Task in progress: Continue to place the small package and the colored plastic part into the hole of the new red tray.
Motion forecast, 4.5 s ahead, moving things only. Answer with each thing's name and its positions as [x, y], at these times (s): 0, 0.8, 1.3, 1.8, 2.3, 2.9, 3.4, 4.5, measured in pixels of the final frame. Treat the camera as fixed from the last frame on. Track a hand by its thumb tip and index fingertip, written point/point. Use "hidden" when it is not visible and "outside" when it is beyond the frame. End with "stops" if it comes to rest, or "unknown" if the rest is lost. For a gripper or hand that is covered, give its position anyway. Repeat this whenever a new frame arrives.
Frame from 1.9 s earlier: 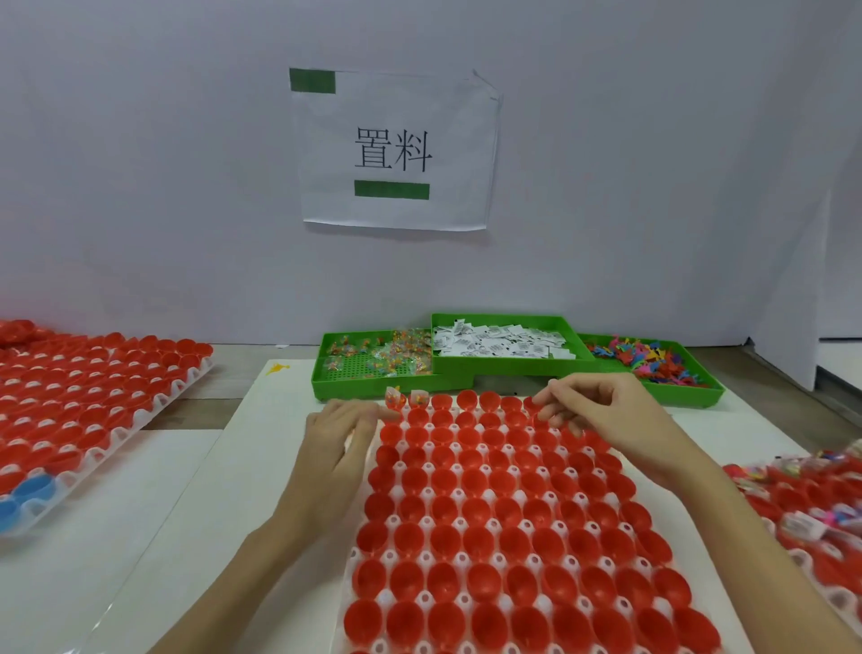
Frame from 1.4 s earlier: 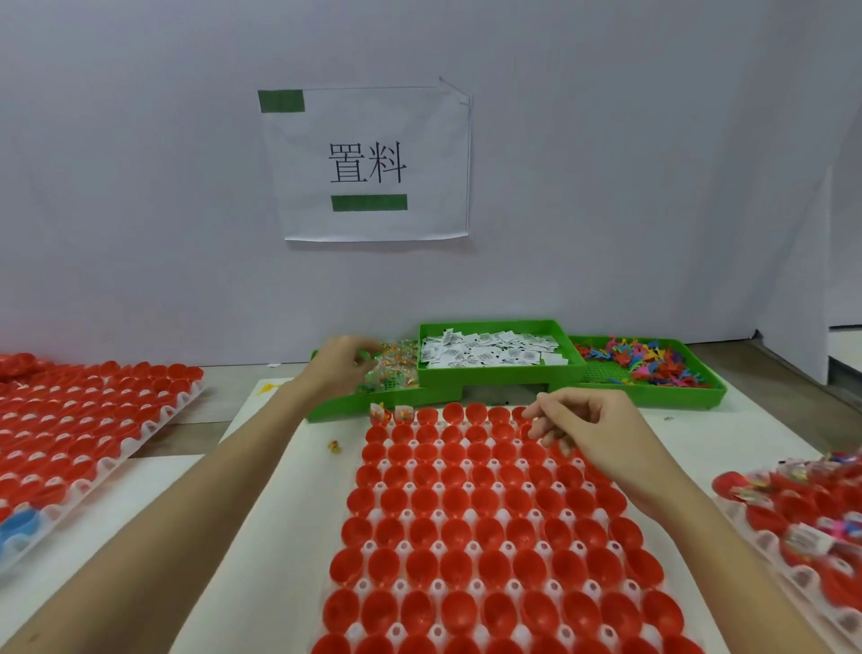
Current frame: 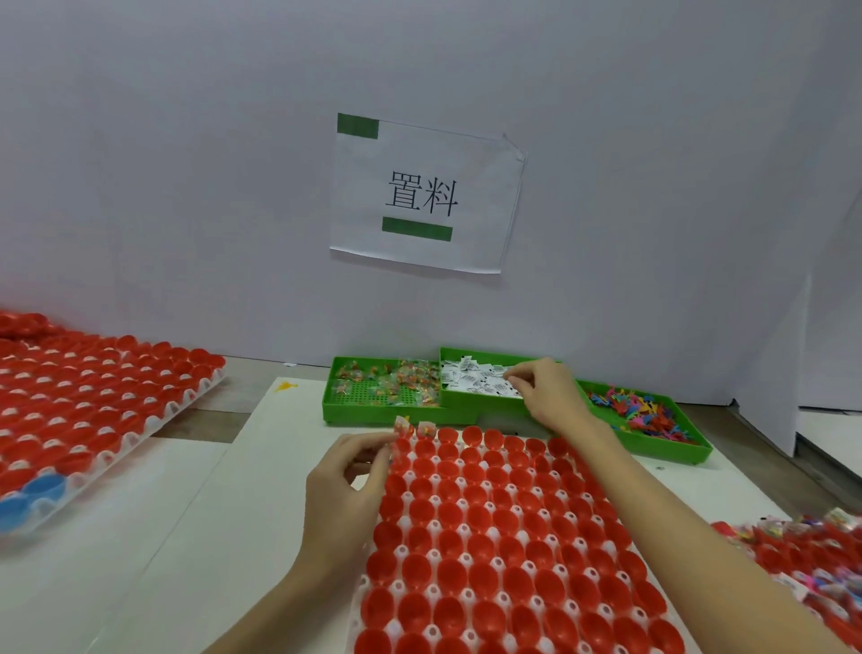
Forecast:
small clear toy packet: hidden hidden hidden hidden [487, 469] [481, 488] [451, 473] [462, 482]
small white paper slip: hidden hidden hidden [521, 366] [489, 473] [477, 486] [447, 469] [459, 476]
left hand: [386, 453]/[401, 438] [395, 453]/[406, 440] [396, 454]/[408, 442] [395, 451]/[407, 435] [474, 483]/[478, 467] [472, 500]/[480, 466] [449, 487]/[459, 462] [457, 489]/[464, 468]
right hand: [509, 378]/[504, 377] [497, 380]/[510, 390] [504, 381]/[533, 392] [530, 358]/[520, 361] [498, 473]/[493, 463] [491, 477]/[482, 476] [629, 406]/[618, 406] [583, 391]/[583, 388]

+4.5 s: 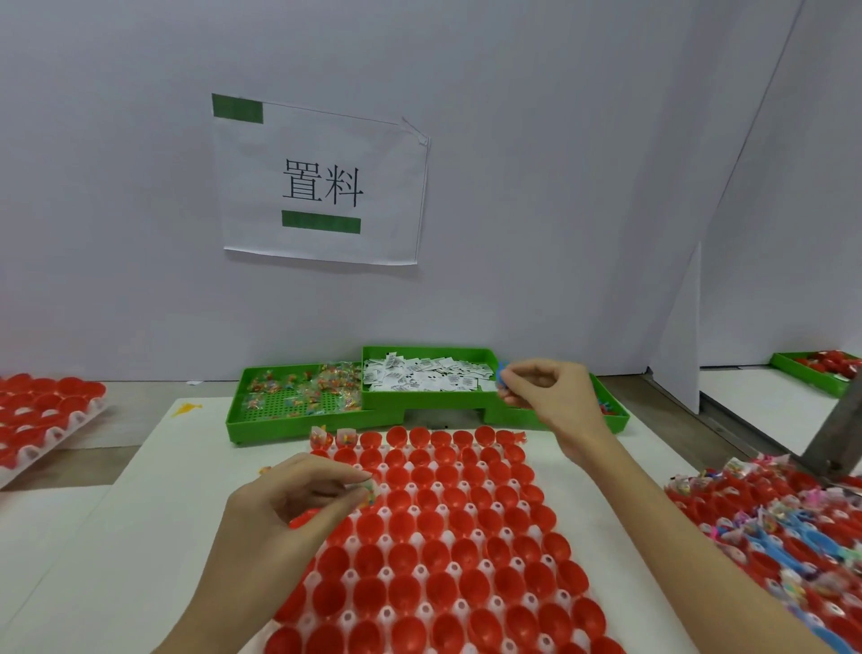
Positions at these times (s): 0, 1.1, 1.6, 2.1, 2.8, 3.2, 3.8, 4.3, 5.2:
small clear toy packet: [366, 495] [401, 502] [375, 419] [366, 433] stops
small clear toy packet: hidden hidden hidden hidden hidden hidden hidden [299, 386] [327, 469]
small white paper slip: [365, 488] [403, 496] [375, 416] [367, 431] hidden hidden hidden hidden hidden
small blue plastic part: [501, 376] [409, 489] hidden hidden hidden hidden hidden hidden hidden
left hand: [364, 502]/[369, 478] [388, 499]/[394, 481] [392, 483]/[385, 467] [385, 479]/[381, 469] [388, 473]/[383, 470] [383, 464]/[376, 477] [305, 386]/[307, 376] [308, 395]/[303, 384] [327, 479]/[327, 469]
right hand: [501, 377]/[500, 374] [406, 500]/[403, 493] [372, 424]/[378, 419] [362, 434]/[369, 428] [366, 433]/[369, 429] [424, 398]/[415, 415] [498, 401]/[481, 424] [507, 399]/[490, 421] [446, 371]/[444, 372]

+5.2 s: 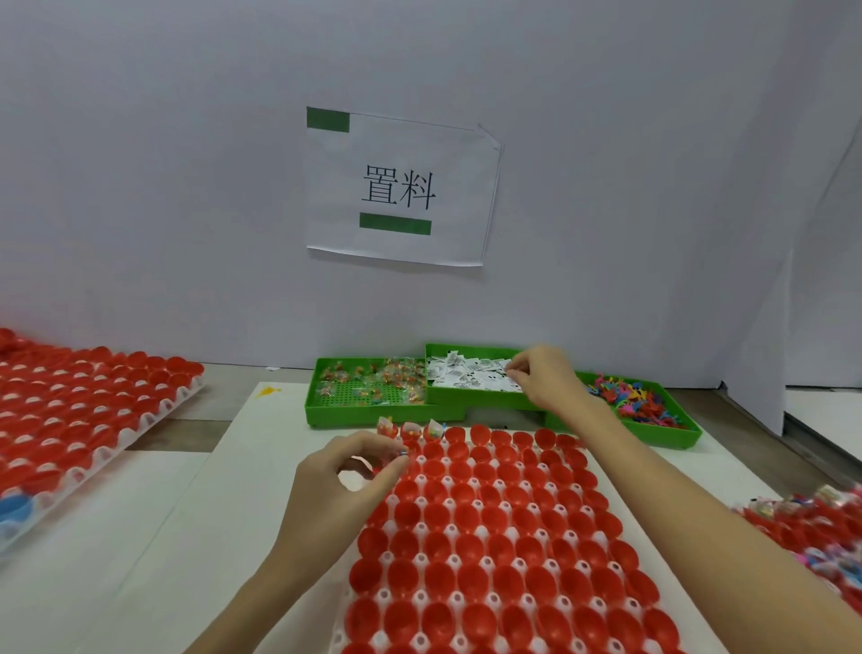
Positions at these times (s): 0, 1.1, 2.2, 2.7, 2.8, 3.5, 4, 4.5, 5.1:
small clear toy packet: [404, 454] [427, 460] [446, 485] [440, 485] [442, 487] [455, 512] [507, 476] [491, 418] [452, 431]
small white paper slip: hidden [496, 407] [444, 481] [437, 481] [439, 483] [481, 476] [509, 472] [492, 416] hidden
small colored plastic part: hidden hidden hidden hidden [623, 397] [456, 512] [506, 481] hidden hidden
left hand: [403, 464]/[405, 455] [423, 468]/[427, 450] [445, 498]/[441, 485] [444, 497]/[440, 486] [445, 498]/[441, 487] [460, 521]/[455, 500] [483, 477]/[487, 456] [479, 479]/[466, 454] [477, 477]/[462, 458]
right hand: [509, 371]/[507, 373] [501, 414]/[492, 404] [637, 401]/[619, 397] [629, 409]/[633, 410] [629, 405]/[633, 410] [466, 511]/[459, 500] [512, 486]/[509, 470] [488, 424]/[488, 417] [451, 431]/[451, 426]

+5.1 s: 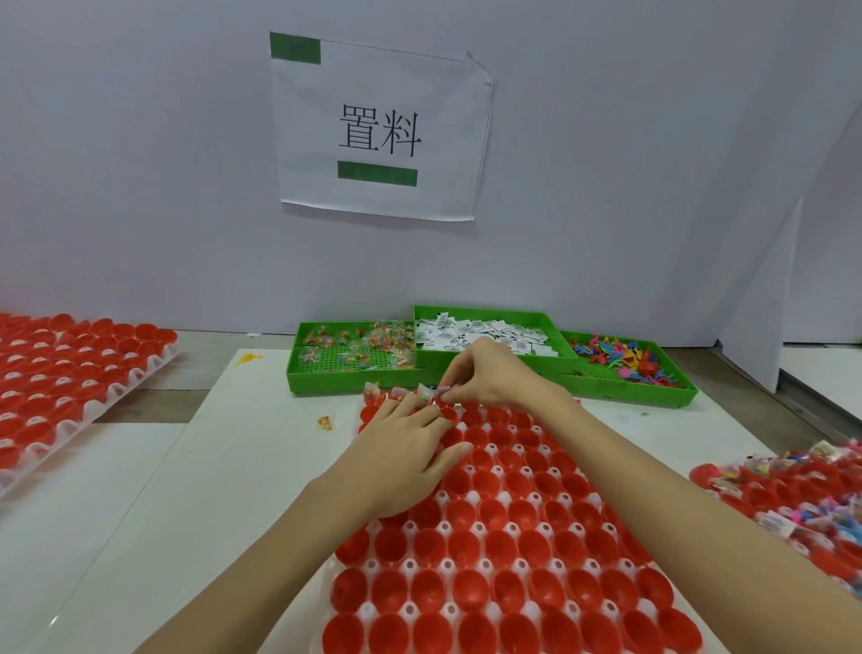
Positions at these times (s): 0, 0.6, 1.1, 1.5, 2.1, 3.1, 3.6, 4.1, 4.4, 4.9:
small clear toy packet: hidden hidden hidden hidden [396, 336] [370, 400] [393, 406] [442, 443] [439, 438] [406, 422]
small white paper slip: hidden hidden hidden hidden hidden hidden [476, 349] [444, 437] [439, 434] [406, 420]
left hand: [468, 442]/[453, 422] [465, 442]/[454, 420] [444, 408]/[449, 412] [393, 334]/[390, 335] [402, 334]/[392, 329] [378, 414]/[372, 409] [396, 421]/[397, 406] [445, 459]/[434, 436] [443, 457]/[431, 439] [411, 439]/[401, 430]
right hand: [441, 395]/[441, 390] [438, 393]/[449, 390] [550, 379]/[534, 402] [549, 386]/[535, 414] [565, 383]/[552, 413] [488, 350]/[504, 345] [480, 346]/[478, 346] [453, 452]/[446, 455] [549, 363]/[537, 368] [625, 375]/[632, 372]

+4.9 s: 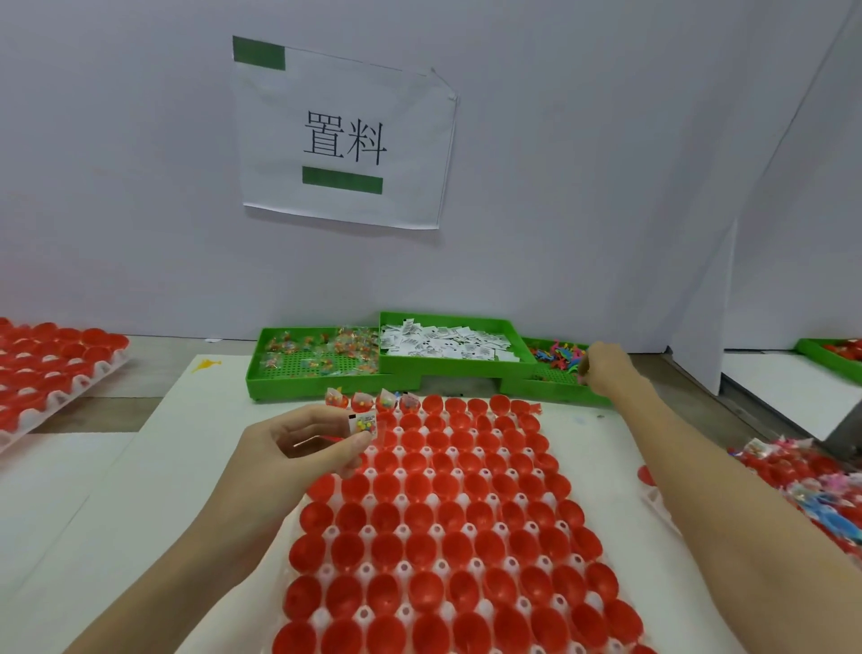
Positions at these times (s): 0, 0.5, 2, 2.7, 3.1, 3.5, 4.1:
small clear toy packet: [364, 426] [376, 437] [477, 422] [453, 383] [434, 400] stops
small white paper slip: [364, 423] [376, 433] [477, 420] [452, 382] hidden hidden hidden
small pink plastic part: hidden [572, 352] hidden hidden [442, 396] [438, 394] [430, 391]
left hand: [368, 442]/[359, 434] [382, 452]/[369, 438] [448, 430]/[446, 417] [453, 459]/[444, 417] [448, 461]/[443, 422] [445, 461]/[442, 421] [453, 454]/[451, 424]
right hand: [582, 379]/[589, 376] [571, 356]/[576, 354] [481, 421]/[478, 414] [457, 380]/[459, 377] [439, 395]/[439, 393] [434, 399]/[426, 395] [461, 371]/[456, 383]

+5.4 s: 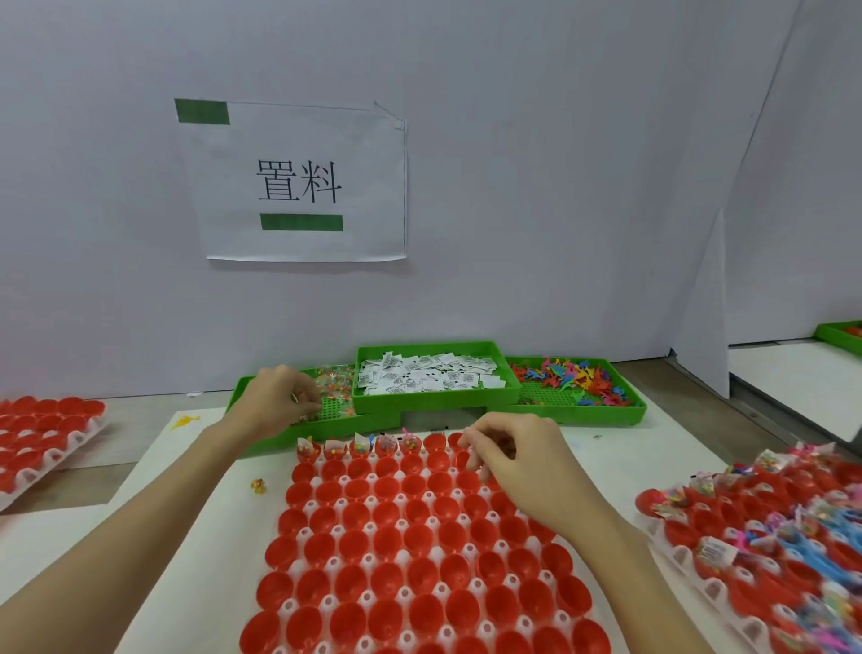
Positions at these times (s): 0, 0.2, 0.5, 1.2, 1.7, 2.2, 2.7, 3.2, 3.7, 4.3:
small clear toy packet: hidden [307, 406] [290, 384] [278, 480] [278, 488] [280, 497] [291, 490] [340, 531] [334, 524] [321, 514]
small white paper slip: hidden hidden hidden hidden hidden hidden [411, 385] [343, 528] [334, 523] [322, 514]
left hand: [317, 408]/[317, 409] [302, 398]/[305, 400] [289, 387]/[289, 376] [280, 483]/[289, 465] [277, 489]/[287, 474] [279, 493]/[290, 479] [295, 502]/[290, 466] [325, 537]/[324, 513] [328, 539]/[329, 508] [317, 528]/[317, 501]
right hand: [468, 429]/[462, 453] [465, 430]/[459, 453] [468, 431]/[462, 454] [437, 407]/[423, 401] [433, 387]/[433, 383] [449, 381]/[451, 385] [407, 393]/[418, 398] [332, 549]/[337, 550] [488, 392]/[475, 397] [546, 391]/[543, 387]

